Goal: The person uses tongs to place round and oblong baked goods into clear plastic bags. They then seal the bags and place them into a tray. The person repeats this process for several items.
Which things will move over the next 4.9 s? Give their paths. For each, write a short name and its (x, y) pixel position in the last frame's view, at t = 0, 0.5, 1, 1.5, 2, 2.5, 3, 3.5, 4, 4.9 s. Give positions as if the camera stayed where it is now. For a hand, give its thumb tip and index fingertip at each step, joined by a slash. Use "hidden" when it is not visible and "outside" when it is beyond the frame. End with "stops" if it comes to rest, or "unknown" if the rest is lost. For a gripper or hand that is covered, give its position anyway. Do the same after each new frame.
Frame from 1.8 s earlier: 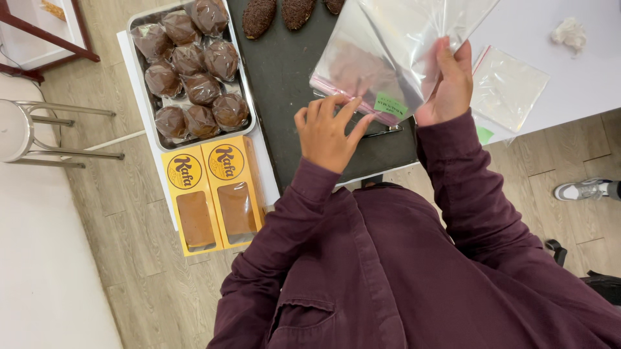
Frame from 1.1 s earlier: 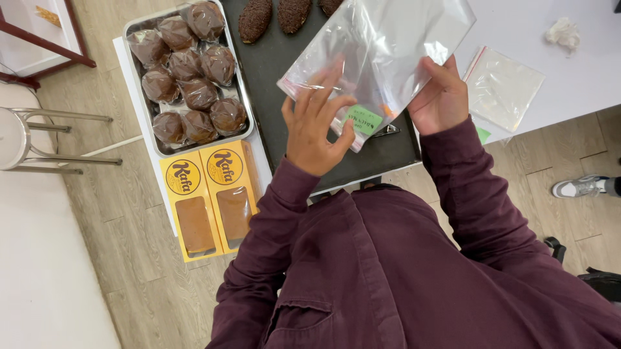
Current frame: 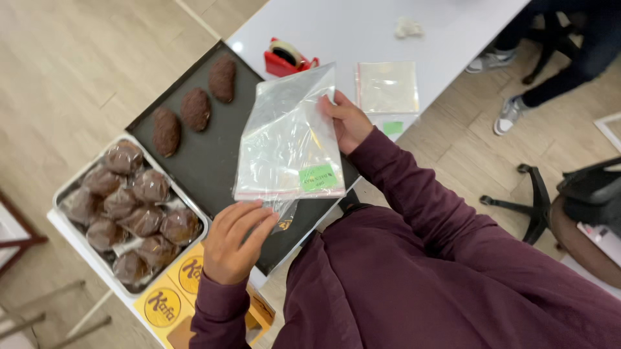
stack of clear plastic bags: (289, 141) (350, 128) (366, 101) (363, 81) (341, 99) (350, 142) (335, 140) (335, 79) (339, 97) (338, 78)
clear plastic bag with green label: (296, 160) (319, 174) (259, 195) (267, 199) (252, 202) (252, 202) (252, 202) (252, 202) (252, 202) (242, 185)
left hand: (272, 222)/(278, 222) (294, 233)/(296, 234) (178, 202)/(173, 203) (237, 212)/(215, 196) (328, 151)/(335, 144) (334, 189)/(340, 189) (303, 190)/(308, 196) (303, 158)/(304, 142) (335, 124)/(338, 128) (270, 227)/(268, 224)
right hand: (322, 108)/(319, 97) (380, 91)/(375, 86) (390, 71)/(391, 68) (387, 40)/(388, 41) (366, 71)/(360, 72) (370, 116)/(379, 118) (361, 108)/(356, 103) (371, 53)/(348, 50) (368, 68)/(355, 70) (366, 43)/(349, 44)

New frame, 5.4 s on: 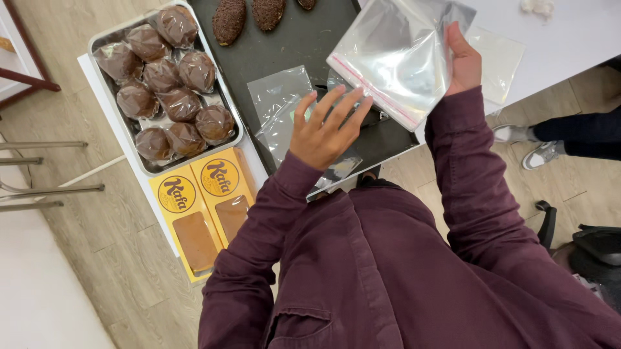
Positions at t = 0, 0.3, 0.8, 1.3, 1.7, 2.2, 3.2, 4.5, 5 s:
stack of clear plastic bags: (400, 56) (397, 75) (402, 81) (467, 52) (501, 43) (474, 60) stops
clear plastic bag with green label: (281, 107) (281, 107) (281, 107) (281, 107) (281, 107) (281, 107) (281, 107) (350, 80) (467, 24)
clear plastic bag: hidden hidden (390, 105) (407, 107) (344, 119) (313, 132) (299, 136) (340, 127) (439, 60)
clear plastic bag: (335, 170) (335, 170) (335, 170) (335, 170) (335, 170) (335, 170) (335, 170) (360, 131) (481, 57)
left hand: (358, 113)/(369, 106) (366, 113)/(369, 118) (352, 142)/(370, 156) (365, 156)/(374, 173) (279, 131)/(278, 130) (274, 140)/(276, 153) (335, 159)/(310, 131) (296, 117)/(293, 115) (439, 38)/(416, 42)
right hand: (454, 28)/(430, 22) (444, 52)/(422, 46) (457, 61)/(437, 58) (509, 30)/(499, 20) (541, 23)/(523, 20) (512, 35)/(548, 5) (457, 48)/(478, 33) (366, 99)/(370, 86) (487, 40)/(494, 30)

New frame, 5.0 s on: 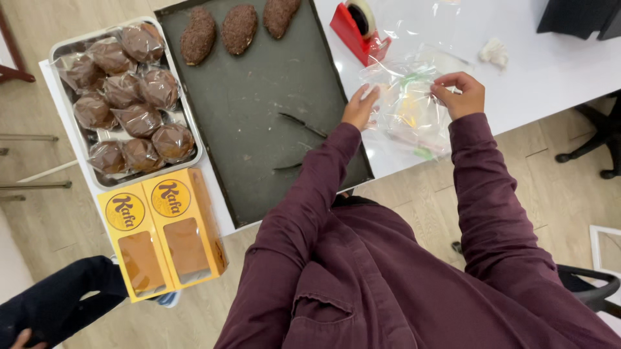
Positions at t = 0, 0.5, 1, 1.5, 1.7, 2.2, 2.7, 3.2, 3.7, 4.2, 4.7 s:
clear plastic bag: (388, 102) (336, 124) (271, 151) (242, 174) (235, 173) (259, 157) (317, 167) (278, 167) (207, 136) (211, 111) (223, 108)
black tongs: (306, 141) (306, 141) (306, 141) (306, 141) (302, 142) (326, 128) (347, 160) (322, 154) (257, 133) (249, 126) (248, 124)
left hand: (385, 83)/(370, 82) (320, 163)/(329, 154) (266, 149)/(269, 134) (239, 173)/(232, 162) (235, 174)/(231, 165) (257, 175)/(251, 166) (318, 180)/(318, 160) (320, 178)/(311, 148) (211, 136)/(199, 114) (210, 139)/(228, 109) (206, 151)/(208, 100)
right hand: (430, 89)/(437, 80) (456, 73)/(456, 74) (295, 133)/(297, 124) (283, 168)/(285, 132) (290, 171)/(294, 158) (337, 153)/(335, 124) (362, 168)/(350, 157) (322, 173)/(312, 151) (272, 153)/(271, 118) (262, 151)/(272, 89) (265, 146)/(277, 69)

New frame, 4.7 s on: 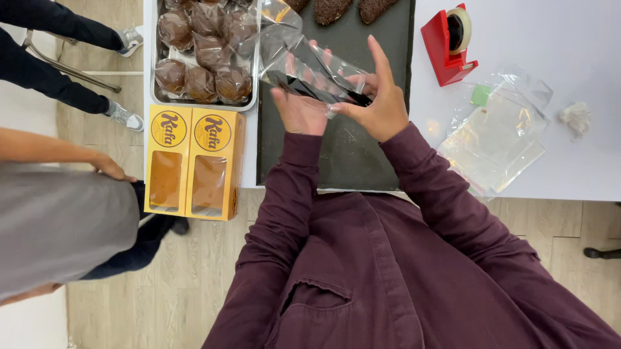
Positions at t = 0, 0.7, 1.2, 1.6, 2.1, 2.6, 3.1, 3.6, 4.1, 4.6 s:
clear plastic bag: (306, 63) (300, 46) (308, 40) (306, 44) (308, 43) (300, 33) (250, 55) (262, 81) (257, 86) (248, 79)
black tongs: (322, 87) (317, 63) (316, 58) (316, 56) (327, 56) (323, 55) (418, 20) (398, 44) (382, 64) (368, 81)
oblong chocolate sprinkle pastry: (376, 9) (376, 9) (376, 9) (376, 9) (376, 9) (376, 9) (376, 9) (376, 9) (358, 44) (343, 74)
left hand: (276, 97)/(291, 53) (272, 77)/(297, 38) (302, 70)/(305, 33) (255, 71)/(284, 31) (276, 62)/(292, 35) (247, 50)/(279, 10) (205, 73)/(226, 43) (216, 94)/(240, 69) (214, 96)/(234, 71) (210, 91)/(227, 69)
right hand: (330, 114)/(374, 44) (325, 97)/(367, 33) (327, 87)/(372, 24) (317, 88)/(374, 21) (319, 82)/(373, 19) (321, 84)/(370, 11) (418, 61)/outside unknown

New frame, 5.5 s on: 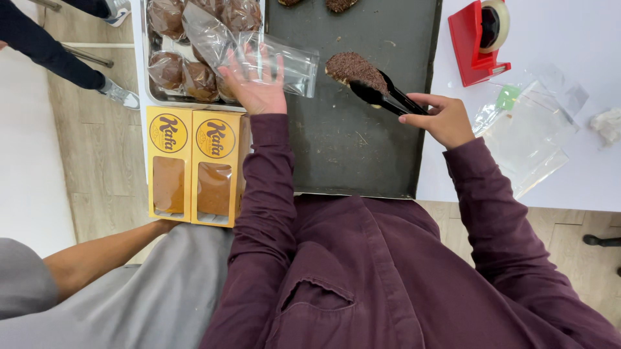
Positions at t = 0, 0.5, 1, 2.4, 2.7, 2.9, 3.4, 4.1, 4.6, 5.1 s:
clear plastic bag: (254, 56) (286, 43) (319, 48) (277, 35) (272, 44) (278, 70) (337, 105) (346, 111) (349, 69) (317, 88)
black tongs: (388, 97) (374, 91) (357, 82) (332, 52) (400, 101) (383, 114) stops
oblong chocolate sprinkle pastry: (355, 72) (336, 72) (306, 54) (267, 42) (245, 54) (251, 63) (316, 86) (328, 102) (343, 67) (311, 80)
left hand: (222, 77)/(230, 57) (257, 63)/(256, 39) (286, 63)/(290, 33) (227, 60)/(256, 6) (205, 67)/(227, 22) (213, 83)/(236, 31) (300, 111)/(331, 65) (309, 126)/(344, 93) (342, 155)/(351, 155) (305, 167)/(314, 163)
right hand: (401, 125)/(407, 102) (387, 121)/(393, 97) (367, 110)/(373, 84) (339, 89)/(351, 40) (414, 141)/(419, 98) (386, 143)/(404, 106) (388, 86)/(385, 81) (339, 91)/(354, 100) (339, 61)/(348, 64) (349, 136)/(346, 131)

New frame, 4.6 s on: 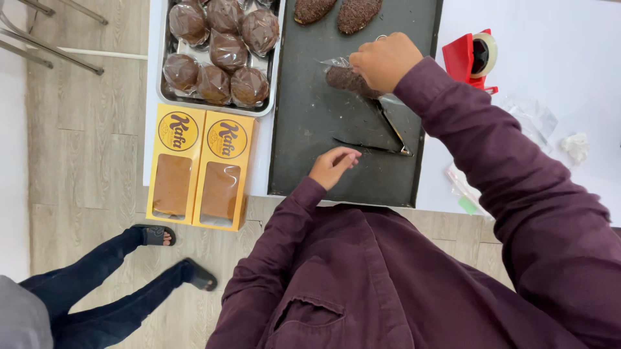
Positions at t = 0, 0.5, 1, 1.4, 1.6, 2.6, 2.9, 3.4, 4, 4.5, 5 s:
clear plastic bag: (359, 81) (330, 96) stops
clear plastic bag: hidden hidden (503, 162) (524, 148) (505, 139) (357, 177) (411, 225) (419, 243) (388, 187) (362, 179) (328, 133)
clear plastic bag: hidden hidden hidden (526, 150) (509, 142) (374, 170) (420, 236) (428, 256) (404, 210) (449, 191) (484, 161)
oblong chocolate sprinkle pastry: (351, 80) (322, 90) stops
left hand: (352, 159)/(360, 160) (317, 169)/(325, 166) (408, 164)/(416, 165) (420, 170)/(428, 171) (404, 169)/(416, 168) (348, 144)/(353, 137) (420, 205)/(424, 197) (437, 231)/(430, 225) (393, 180)/(399, 168) (351, 156)/(356, 127) (309, 143)/(307, 137)
right hand: (357, 70)/(364, 74) (364, 138)/(362, 134) (482, 184)/(488, 184) (508, 167)/(516, 171) (511, 144)/(517, 147) (387, 198)/(382, 183) (381, 251)/(428, 229) (433, 259)/(432, 255) (405, 219)/(419, 210) (476, 197)/(481, 200) (511, 155)/(551, 181)

